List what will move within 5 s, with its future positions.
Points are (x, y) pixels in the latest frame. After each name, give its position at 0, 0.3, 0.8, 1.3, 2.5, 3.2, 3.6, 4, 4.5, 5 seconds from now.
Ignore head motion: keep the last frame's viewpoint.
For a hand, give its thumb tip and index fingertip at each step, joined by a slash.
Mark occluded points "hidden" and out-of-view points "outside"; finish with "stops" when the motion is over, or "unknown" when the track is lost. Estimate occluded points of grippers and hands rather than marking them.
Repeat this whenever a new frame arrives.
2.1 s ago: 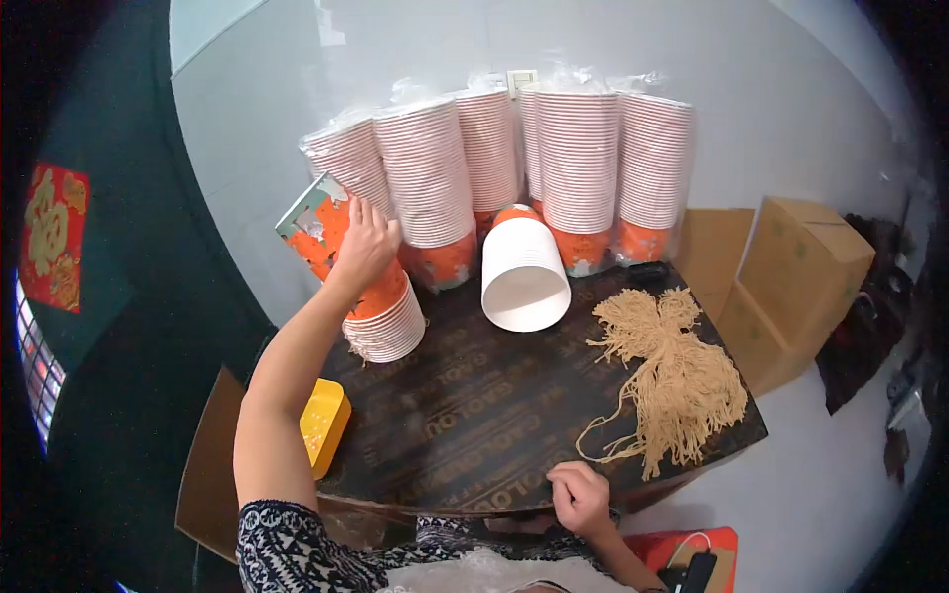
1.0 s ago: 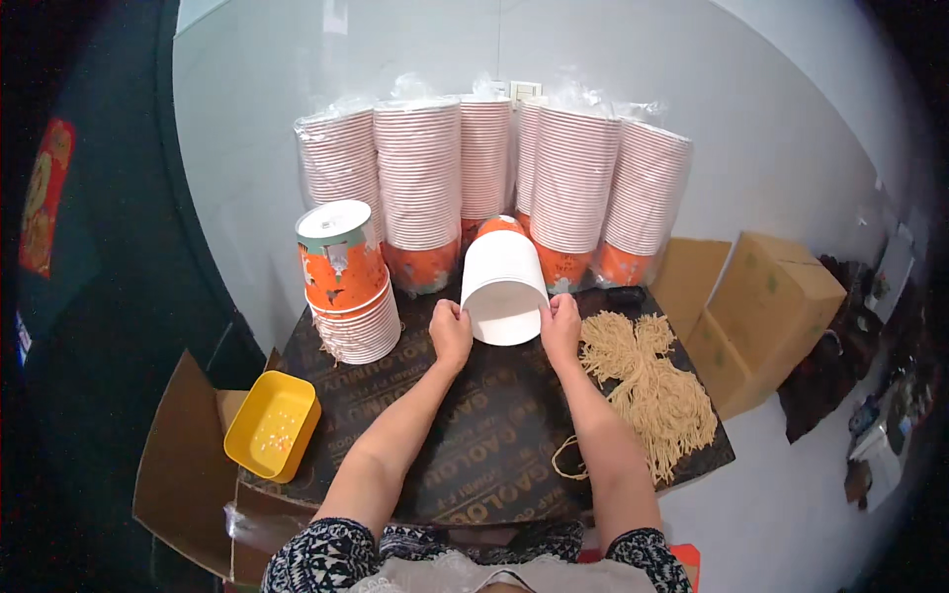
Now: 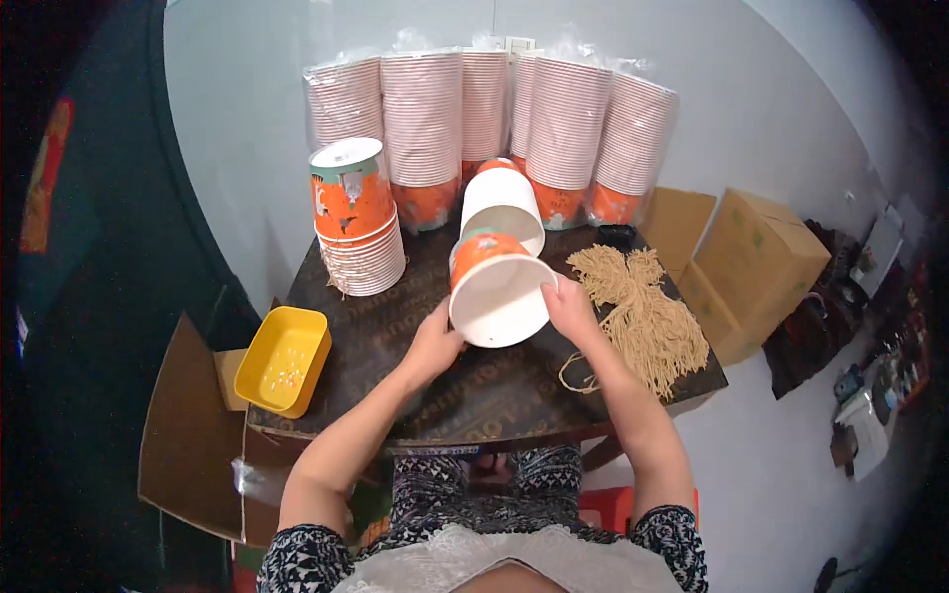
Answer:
orange printed paper bucket: (498, 288) (465, 333) (444, 348) (444, 341) (455, 319) (465, 323) (463, 324) (464, 318) (427, 316) (419, 325)
left hand: (456, 331)/(464, 297) (411, 351)/(419, 318) (478, 376)/(462, 315) (466, 371)/(459, 326) (450, 354)/(448, 346) (474, 379)/(465, 366) (467, 379)/(462, 371) (305, 347)/(303, 339) (270, 341)/(269, 334) (426, 427)/(435, 416)
right hand: (545, 285)/(541, 275) (527, 313)/(515, 289) (515, 331)/(503, 324) (502, 378)/(492, 373) (480, 372)/(480, 366) (479, 379)/(480, 373) (474, 383)/(479, 378) (515, 358)/(516, 355) (450, 369)/(448, 353) (581, 345)/(579, 343)

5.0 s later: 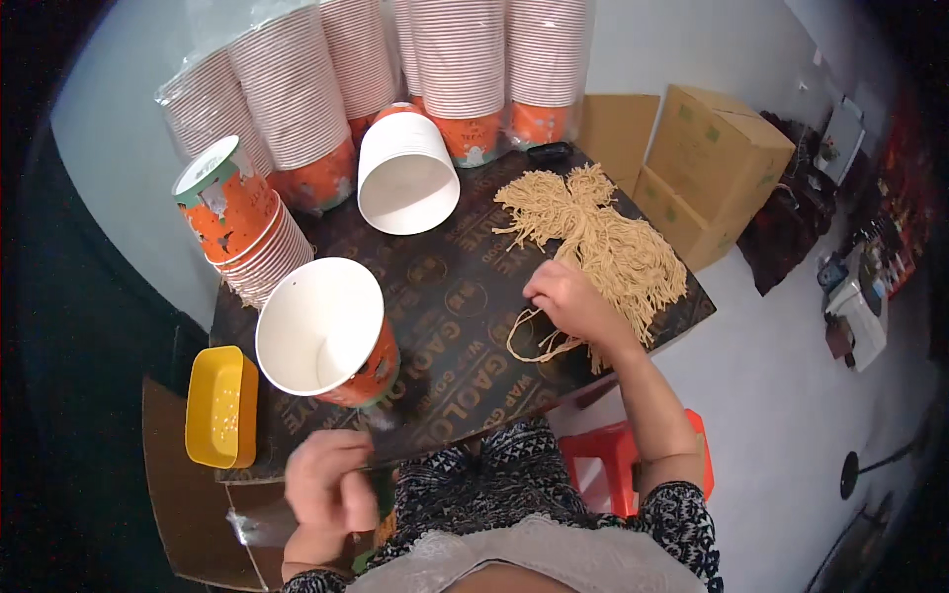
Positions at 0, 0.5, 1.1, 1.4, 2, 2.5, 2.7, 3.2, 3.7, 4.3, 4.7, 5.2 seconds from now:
strand of tan twine: (516, 328) (510, 319) (513, 311) (493, 333) (498, 319) (499, 337) (495, 337) (494, 348) (446, 341) (347, 371) (432, 385) (468, 405)
left hand: (354, 464)/(358, 452) (452, 371)/(460, 358) (485, 351)/(488, 344) (477, 331)/(481, 313) (485, 367)/(487, 371) (476, 371)/(484, 376) (466, 375)/(463, 341) (471, 382)/(474, 366) (465, 375)/(453, 339) (431, 404)/(411, 355) (405, 388)/(405, 369) (414, 434)/(413, 434)
right hand: (531, 299)/(528, 296) (516, 303)/(519, 297) (513, 288)/(519, 284) (485, 326)/(489, 318) (505, 300)/(509, 298) (497, 316)/(502, 311) (500, 328)/(505, 322) (492, 335)/(493, 330) (450, 332)/(451, 326) (333, 340)/(329, 328) (412, 363)/(417, 355) (486, 370)/(478, 352)

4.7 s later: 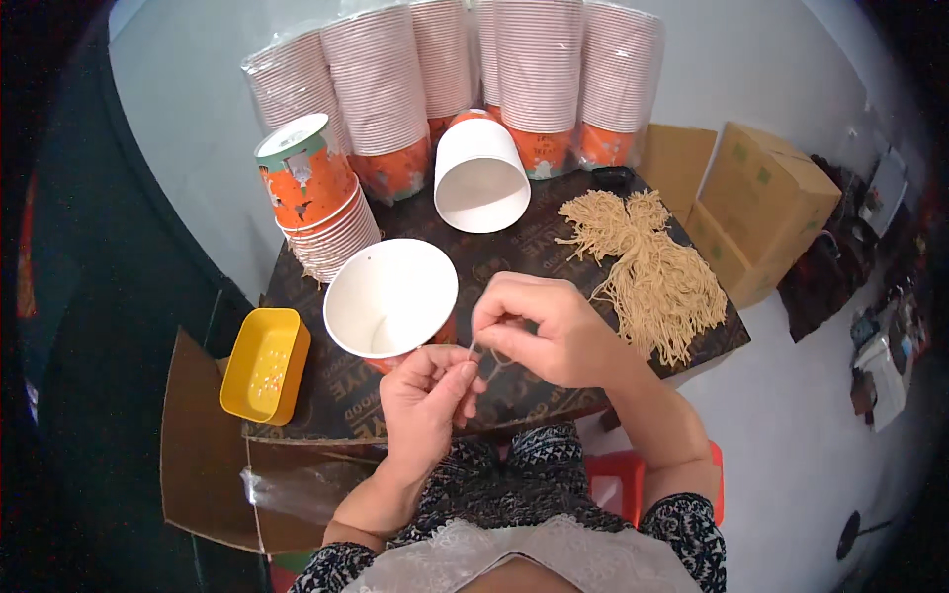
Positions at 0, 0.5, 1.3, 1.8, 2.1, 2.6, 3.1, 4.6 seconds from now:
orange printed paper bucket: (390, 304) (390, 304) (397, 307) (405, 319) (407, 319) (403, 318) (398, 317) (411, 306)
strand of tan twine: (497, 363) (518, 392) (534, 358) (536, 348) (537, 349) (534, 352) (531, 357) (470, 314)
left hand: (468, 364)/(469, 348) (463, 413)/(461, 414) (374, 364)/(370, 331) (411, 377)/(412, 365) (402, 346)/(410, 342) (430, 354)/(440, 336) (435, 354)/(434, 352) (461, 340)/(460, 340)
right hand: (486, 337)/(491, 331) (541, 362)/(537, 344) (469, 379)/(474, 386) (475, 367)/(482, 375) (466, 361)/(473, 369) (455, 360)/(465, 361) (455, 359)/(458, 362) (491, 328)/(484, 316)

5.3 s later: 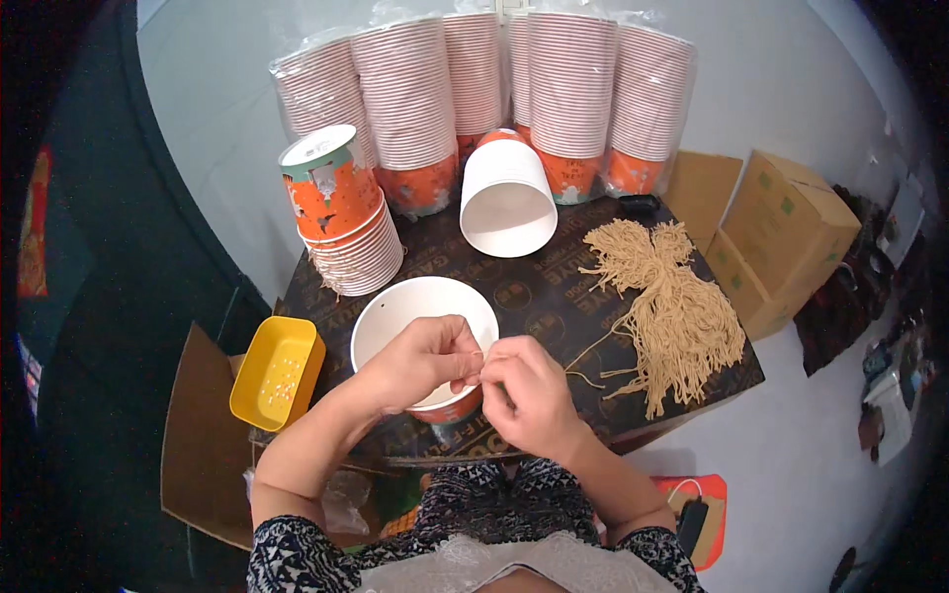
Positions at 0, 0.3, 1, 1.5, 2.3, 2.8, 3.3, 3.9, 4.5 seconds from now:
strand of tan twine: (483, 363) (482, 352) (481, 357) (486, 360) (483, 371) (481, 371) (475, 373) (483, 368) (507, 383)
left hand: (481, 366)/(476, 364) (476, 381)/(470, 375) (469, 376)/(461, 364) (459, 367)/(450, 357) (463, 382)/(464, 373) (474, 373)/(465, 363) (465, 376)/(466, 362) (477, 379)/(469, 369) (458, 368)/(451, 366)
right hand: (485, 382)/(492, 378) (498, 356)/(487, 344) (489, 363)/(471, 340) (492, 383)/(494, 379) (492, 364)/(495, 361) (484, 375)/(486, 370) (489, 377)/(486, 376) (489, 377)/(488, 372) (537, 394)/(533, 390)

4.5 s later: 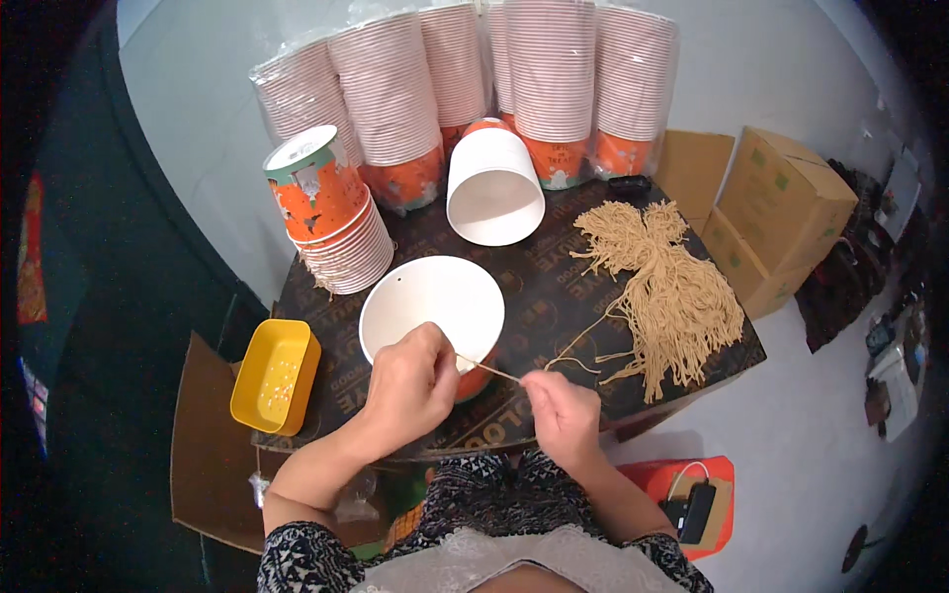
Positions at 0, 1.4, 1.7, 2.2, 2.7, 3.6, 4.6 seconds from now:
strand of tan twine: (501, 374) (528, 337) stops
left hand: (448, 360)/(441, 358) (378, 388)/(351, 335) (374, 383)/(364, 357) (388, 382)/(388, 368) stops
right hand: (530, 383)/(525, 379) (720, 362)/(721, 350) (745, 386)/(751, 378) (729, 386)/(737, 377) (720, 389)/(761, 363) (731, 390)/(726, 406) (729, 390)/(729, 405)

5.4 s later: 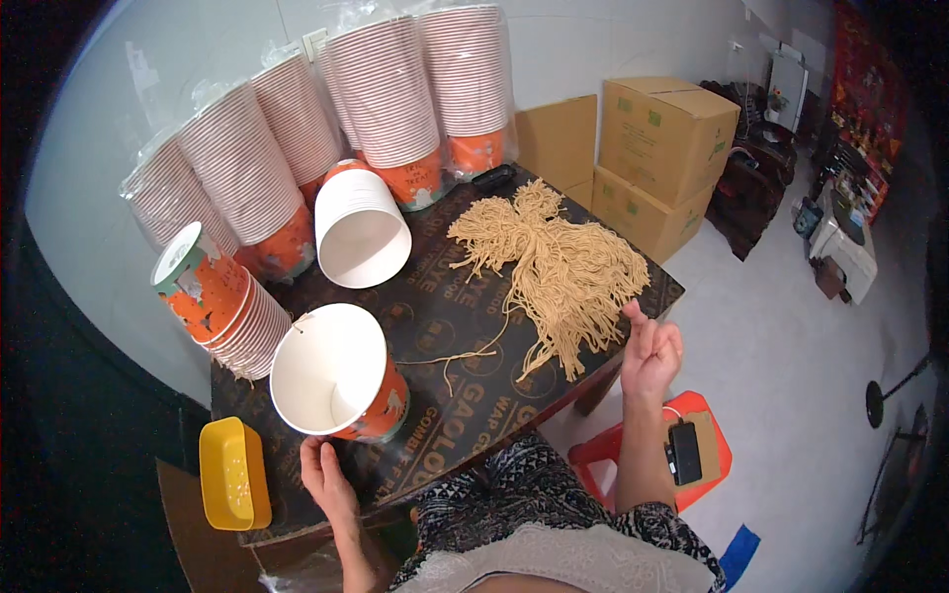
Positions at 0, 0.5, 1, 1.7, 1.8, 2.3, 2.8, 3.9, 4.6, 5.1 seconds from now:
orange printed paper bucket: (338, 374) (338, 374) (338, 374) (338, 374) (338, 374) (338, 374) (370, 409) (359, 422) (311, 395) (311, 395)
strand of tan twine: (433, 359) (433, 359) (433, 359) (433, 359) (433, 359) (433, 359) (446, 358) (393, 319) (395, 352) (389, 354)
left hand: (323, 445)/(325, 435) (324, 445)/(327, 437) (325, 446)/(327, 437) (320, 454)/(305, 435) (313, 460)/(281, 436) (352, 456)/(325, 442) (347, 479)/(319, 456) (352, 483)/(308, 465) (398, 460)/(378, 449) (419, 442)/(417, 444)
right hand: (650, 337)/(656, 348) (655, 332)/(661, 352) (658, 335)/(662, 355) (507, 358)/(503, 355) (492, 359)/(486, 357) (390, 321)/(382, 305) (387, 326)/(402, 360) (400, 317)/(408, 330) (450, 352)/(450, 369) (452, 363)/(440, 366)

